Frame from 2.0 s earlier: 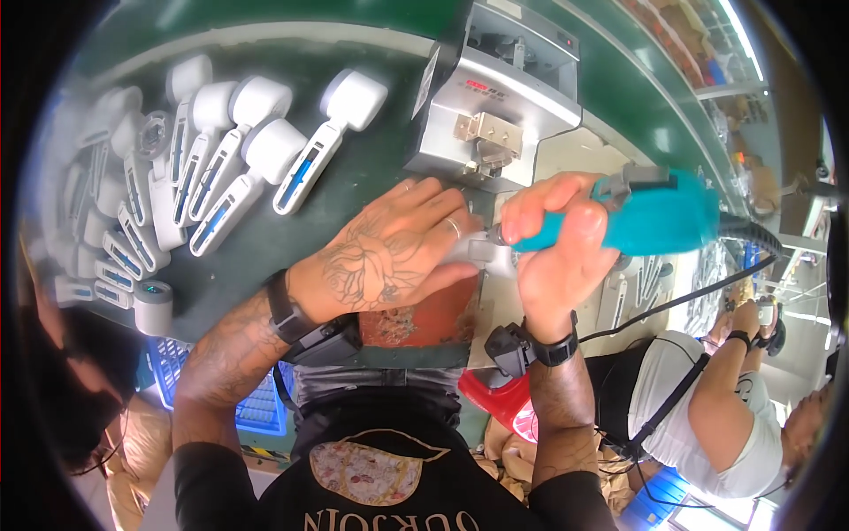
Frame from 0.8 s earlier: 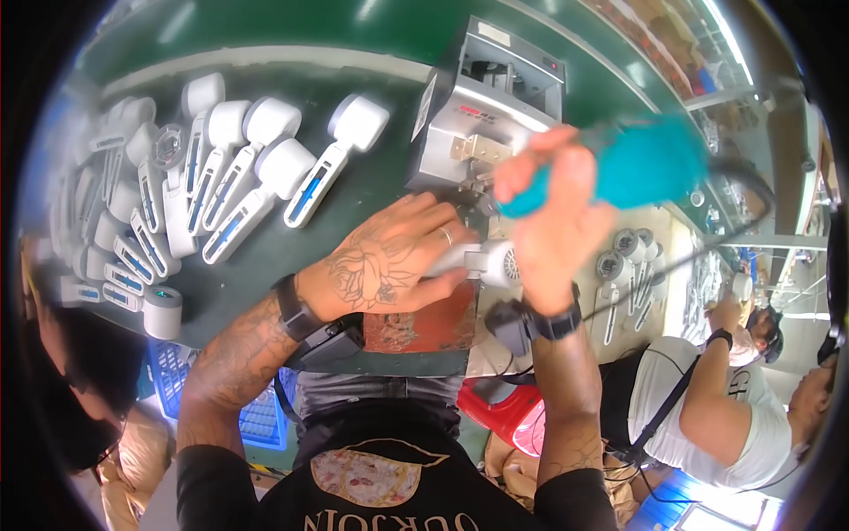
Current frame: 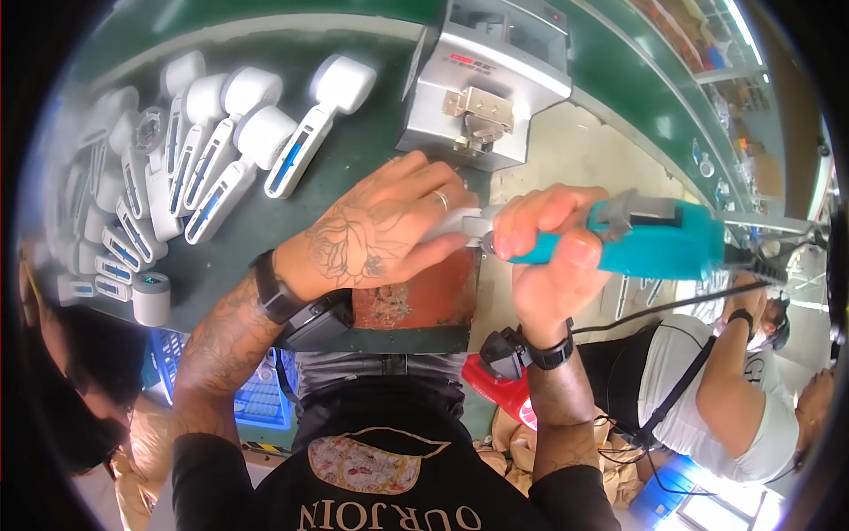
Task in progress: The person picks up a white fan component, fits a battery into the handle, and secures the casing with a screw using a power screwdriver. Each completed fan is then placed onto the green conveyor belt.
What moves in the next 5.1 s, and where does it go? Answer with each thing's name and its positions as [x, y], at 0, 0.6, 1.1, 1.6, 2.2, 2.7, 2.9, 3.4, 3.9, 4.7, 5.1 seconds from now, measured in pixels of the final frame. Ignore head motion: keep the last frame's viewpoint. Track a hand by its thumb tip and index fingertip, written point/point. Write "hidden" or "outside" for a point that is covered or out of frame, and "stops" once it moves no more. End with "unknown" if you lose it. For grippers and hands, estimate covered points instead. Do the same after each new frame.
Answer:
teal power screwdriver: [618, 239] [626, 361] [613, 346] [613, 368] [651, 389] [647, 368] [642, 336] [705, 291] [614, 95] [625, 205] [616, 180]
white handheld fan: [471, 226] [471, 240] [124, 121] [135, 85] hidden hidden hidden [128, 95] stops
white handheld fan: hidden hidden hidden hidden [633, 267] [594, 226] [579, 220] [488, 248] [475, 238] stops
left hand: [449, 244]/[463, 205] [444, 250]/[463, 218] [146, 140]/[127, 118] [140, 95]/[132, 80] [623, 298]/[629, 269] [588, 242]/[587, 221] [574, 234]/[574, 205] [467, 254]/[473, 225] [459, 259]/[478, 214] [463, 261]/[474, 215] [461, 257]/[469, 211]
right hand: [581, 238]/[546, 213] [640, 373]/[600, 324] [599, 343]/[571, 306] [596, 393]/[573, 321] [637, 403]/[621, 344] [633, 376]/[615, 326] [626, 337]/[609, 292] [728, 308]/[671, 216] [573, 70]/[536, 70] [586, 199]/[548, 176] [576, 173]/[538, 162]

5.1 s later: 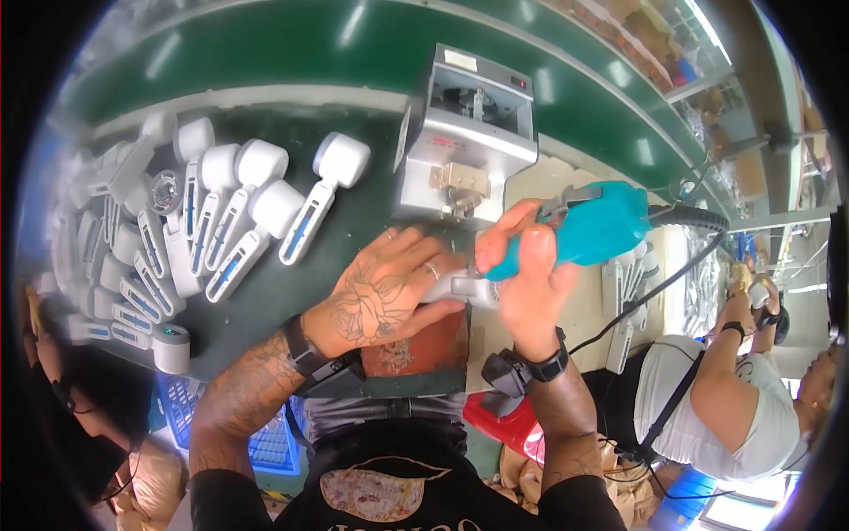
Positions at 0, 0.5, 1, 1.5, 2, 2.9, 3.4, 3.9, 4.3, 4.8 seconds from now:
teal power screwdriver: [573, 232] [557, 167] [590, 287] [581, 280] [642, 276] [612, 256] [612, 260] [617, 261] [611, 259] [589, 253]
white handheld fan: [462, 287] [453, 288] [463, 286] [460, 284] [466, 306] [462, 313] [464, 310] [189, 188] [54, 243] hidden
left hand: [452, 306]/[456, 266] [441, 300]/[455, 263] [442, 298]/[459, 268] [447, 294]/[459, 263] [453, 314]/[468, 293] [458, 313]/[453, 289] [457, 318]/[464, 288] [164, 238]/[178, 210] [56, 258]/[51, 257] [318, 216]/[294, 227]
right hand: [536, 233]/[509, 223] [521, 162]/[498, 161] [569, 298]/[528, 252] [549, 295]/[524, 273] [656, 256]/[635, 235] [598, 242]/[594, 216] [594, 263]/[591, 222] [597, 248]/[594, 217] [597, 247]/[593, 220] [569, 240]/[568, 211]

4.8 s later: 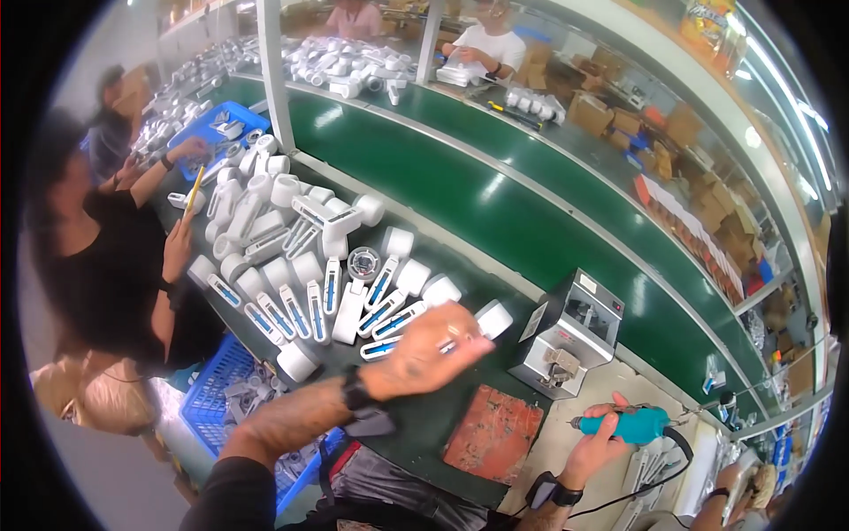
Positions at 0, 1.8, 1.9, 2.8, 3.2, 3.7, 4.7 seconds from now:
teal power screwdriver: [624, 425] [605, 490] [621, 491] [627, 500] [632, 480] [651, 408] [628, 427]
white handheld fan: hidden hidden hidden [604, 444] [567, 432] [534, 437] [532, 435]
left hand: [482, 346]/[467, 345] [503, 381]/[496, 377] [501, 372]/[496, 370] [594, 450]/[604, 425] [552, 446]/[565, 426] [520, 443]/[539, 421] [525, 442]/[540, 415]
right hand: [613, 412]/[618, 396] [593, 483]/[604, 462] [614, 477]/[623, 454] [614, 501]/[617, 475] [619, 471]/[614, 452] [658, 399]/[630, 380] [621, 424]/[604, 405]

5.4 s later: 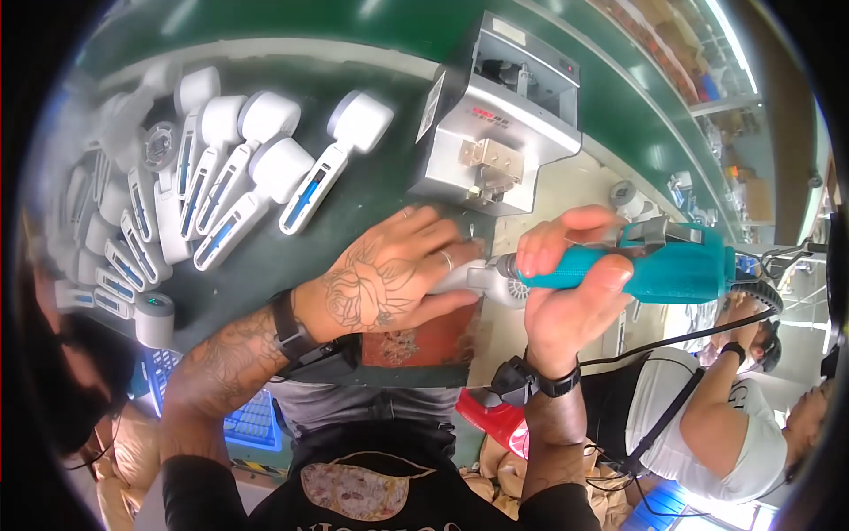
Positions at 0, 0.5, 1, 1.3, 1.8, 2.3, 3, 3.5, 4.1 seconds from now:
teal power screwdriver: [634, 265] [620, 246] [621, 162] [651, 300] [618, 308] [649, 359] [632, 368] [636, 393] [628, 390]
white handheld fan: [479, 279] [481, 276] [477, 277] [482, 272] [479, 273] [479, 329] [108, 196] [86, 189] [86, 189]
left hand: [462, 295]/[473, 251] [462, 293]/[474, 251] [459, 288]/[475, 254] [457, 281]/[481, 247] [454, 286]/[472, 249] [451, 315]/[465, 302] [106, 200]/[98, 178] unknown
right hand: [632, 278]/[566, 214] [596, 238]/[551, 217] [578, 137]/[542, 133] [641, 294]/[586, 225] [589, 305]/[549, 259] [678, 363]/[647, 321] [661, 378]/[628, 327] [641, 398]/[613, 350] [635, 399]/[610, 349]

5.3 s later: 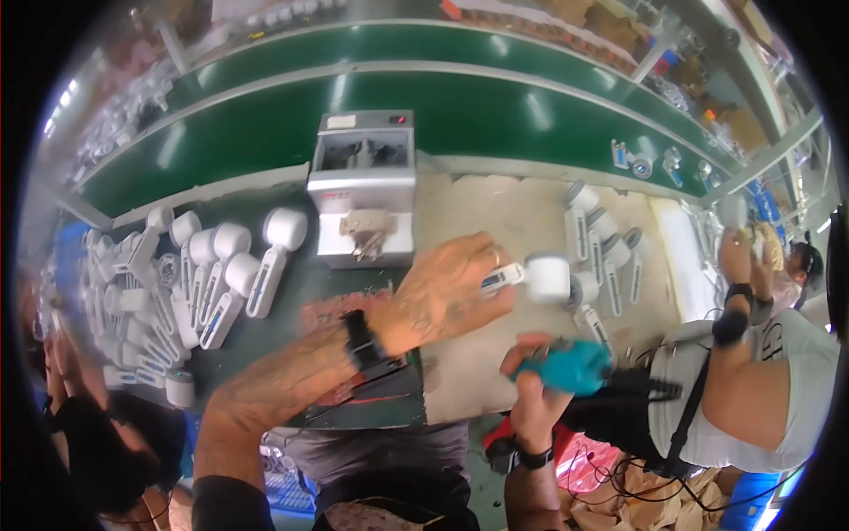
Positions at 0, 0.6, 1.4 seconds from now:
teal power screwdriver: [564, 368] [483, 250] [415, 244]
white handheld fan: [519, 275] [389, 326] [383, 314]
left hand: [506, 288]/[498, 262] [389, 337]/[393, 305] [383, 336]/[382, 296]
right hand: [526, 373]/[528, 340] [475, 243]/[434, 206] [369, 253]/[391, 229]

